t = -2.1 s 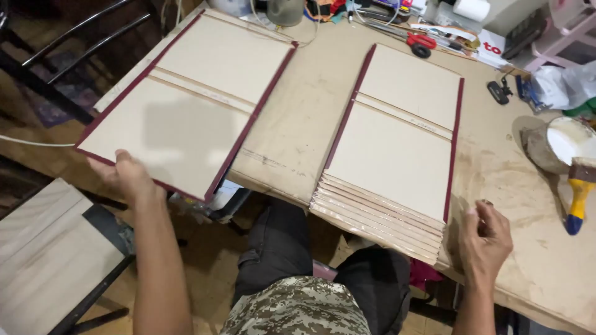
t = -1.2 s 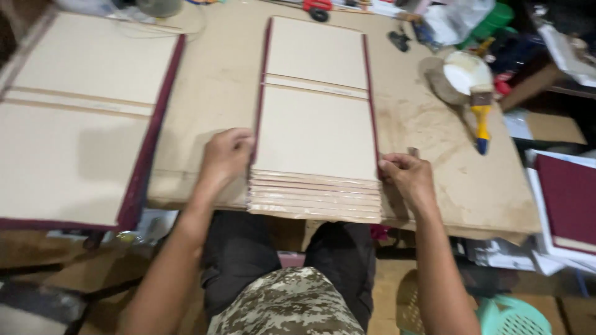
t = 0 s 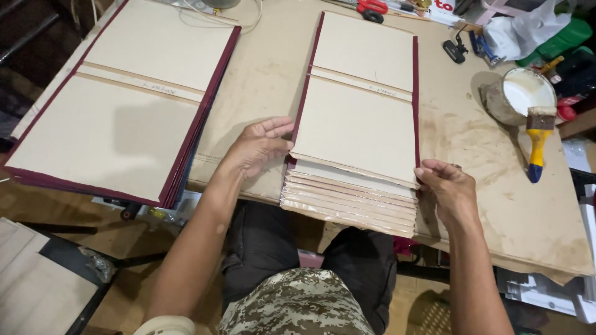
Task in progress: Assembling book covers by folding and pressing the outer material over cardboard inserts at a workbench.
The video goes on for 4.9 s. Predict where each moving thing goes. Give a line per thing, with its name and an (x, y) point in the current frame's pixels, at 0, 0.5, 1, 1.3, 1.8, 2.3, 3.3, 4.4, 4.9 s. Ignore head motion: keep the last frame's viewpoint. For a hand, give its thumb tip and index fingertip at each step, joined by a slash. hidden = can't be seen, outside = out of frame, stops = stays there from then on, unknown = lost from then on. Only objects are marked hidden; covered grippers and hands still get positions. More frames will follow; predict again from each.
left hand: (291, 148)/(288, 119) (287, 150)/(289, 122) (287, 154)/(289, 124) (294, 156)/(291, 125) (295, 150)/(292, 125) (289, 142)/(287, 122) (307, 144)/(310, 134) (293, 156)/(287, 163) (296, 177)/(308, 160)
right hand: (415, 174)/(426, 165) (415, 173)/(425, 166) (416, 173)/(426, 166) (414, 173)/(425, 166) (421, 183)/(416, 176) (418, 185)/(412, 179) (413, 163)/(424, 144) (415, 162)/(428, 149) (423, 150)/(429, 147)

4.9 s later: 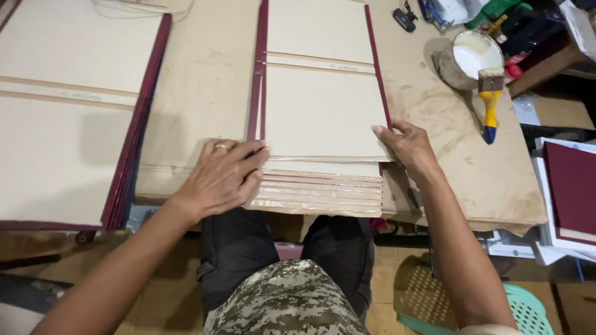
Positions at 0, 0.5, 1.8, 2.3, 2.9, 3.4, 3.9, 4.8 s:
maroon book cover with cardboard inserts: (321, 65) (320, 67) (323, 64) (319, 68) (311, 63) stops
flat bamboo folding stick: (413, 194) (413, 194) (413, 194) (413, 194) (424, 164) (376, 141) (337, 163) (335, 137)
left hand: (256, 176)/(268, 156) (262, 118)/(260, 100) (256, 107)/(252, 110) (326, 163)/(334, 138) (343, 159)/(338, 130) (337, 151)/(338, 128) (319, 150)/(328, 130) (262, 150)/(270, 122)
right hand: (385, 128)/(391, 124) (376, 130)/(369, 121) (386, 127)/(386, 137) (371, 134)/(366, 133) (411, 170)/(420, 154) (374, 152)/(374, 138) (341, 176)/(337, 156) (337, 149)/(336, 134)

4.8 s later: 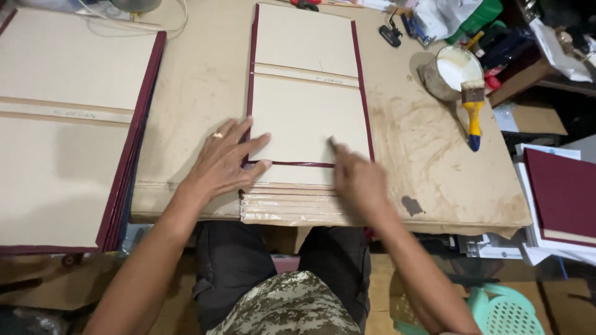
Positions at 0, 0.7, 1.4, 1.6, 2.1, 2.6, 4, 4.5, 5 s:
maroon book cover with cardboard inserts: (306, 78) (305, 82) (302, 82) (302, 82) (307, 79) (308, 81) (315, 103) (309, 129) (312, 129)
flat bamboo folding stick: (335, 151) (325, 146) (250, 163) (274, 154) (395, 156) (335, 163) (418, 182) stops
left hand: (263, 164)/(269, 137) (255, 170)/(259, 135) (243, 164)/(257, 134) (244, 165)/(258, 133) (246, 162)/(258, 137) (247, 164)/(257, 136) (239, 159)/(239, 151) (212, 197)/(219, 175) (212, 203)/(216, 182)
right hand: (336, 162)/(334, 147) (325, 160)/(327, 143) (254, 184)/(255, 163) (273, 170)/(276, 156) (388, 168)/(392, 158) (333, 178)/(334, 165) (386, 179)/(384, 176) (370, 220)/(370, 217) (368, 226)/(366, 223)

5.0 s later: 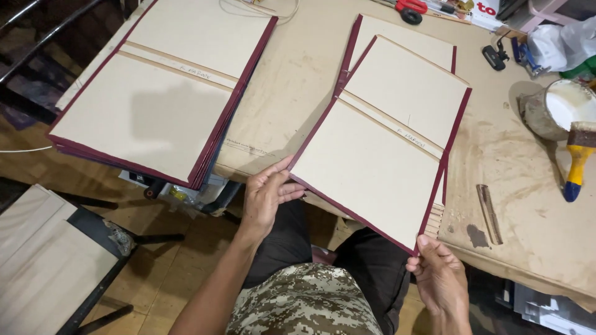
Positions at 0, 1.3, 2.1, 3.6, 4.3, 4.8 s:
maroon book cover with cardboard inserts: (392, 128) (398, 100) (414, 105) (169, 139) (170, 70) (203, 79)
left hand: (284, 172)/(289, 156) (377, 34)/(378, 37) (379, 28)/(381, 34) (61, 195)/(8, 179) (74, 130)/(34, 141) (278, 122)/(278, 133)
right hand: (422, 240)/(419, 237) (468, 81)/(476, 62) (517, 101)/(578, 77) (398, 216)/(421, 179) (478, 192)/(484, 183) (457, 189)/(457, 187)

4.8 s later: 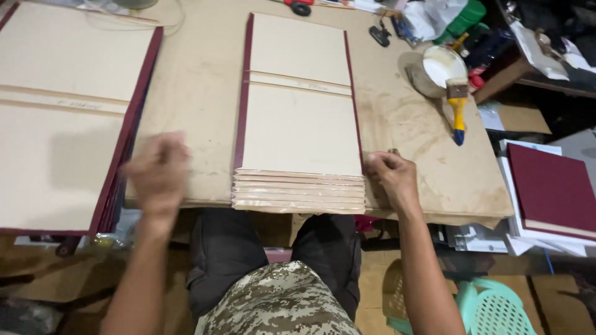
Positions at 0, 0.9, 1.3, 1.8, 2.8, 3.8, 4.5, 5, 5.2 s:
maroon book cover with cardboard inserts: (300, 87) (294, 78) (294, 78) (295, 79) (305, 81) (307, 83) (332, 135) (362, 117) (345, 72)
left hand: (180, 135)/(184, 147) (233, 141)/(221, 123) (236, 140)/(223, 126) (230, 140)/(225, 128) (235, 150)/(229, 162) (249, 133)/(248, 118) (244, 148)/(223, 160) (258, 107)/(266, 96) (257, 103)/(249, 97)
right hand: (369, 157)/(369, 156) (357, 164)/(354, 156) (362, 169)/(356, 169) (357, 173)/(354, 173) (359, 143)/(369, 127) (359, 143)/(356, 136) (369, 162)/(373, 163) (433, 105)/(413, 90) (375, 129)/(380, 142)

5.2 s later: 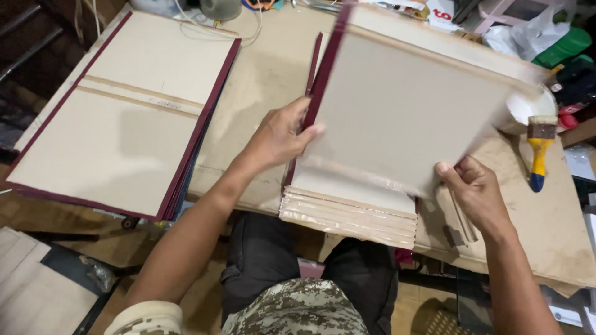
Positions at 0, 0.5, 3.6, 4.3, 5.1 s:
maroon book cover with cardboard inserts: (414, 100) (375, 160) (382, 118) (374, 99) (376, 99)
flat bamboo folding stick: (463, 216) (463, 216) hidden hidden (466, 192)
left hand: (322, 126)/(315, 117) (302, 202)/(297, 152) (281, 4)/outside (344, 208)/(369, 166) (387, 190)/(389, 163)
right hand: (439, 164)/(442, 178) (424, 239)/(428, 250) (425, 174)/(428, 177) (423, 153)/(429, 146) (451, 207)/(456, 194)

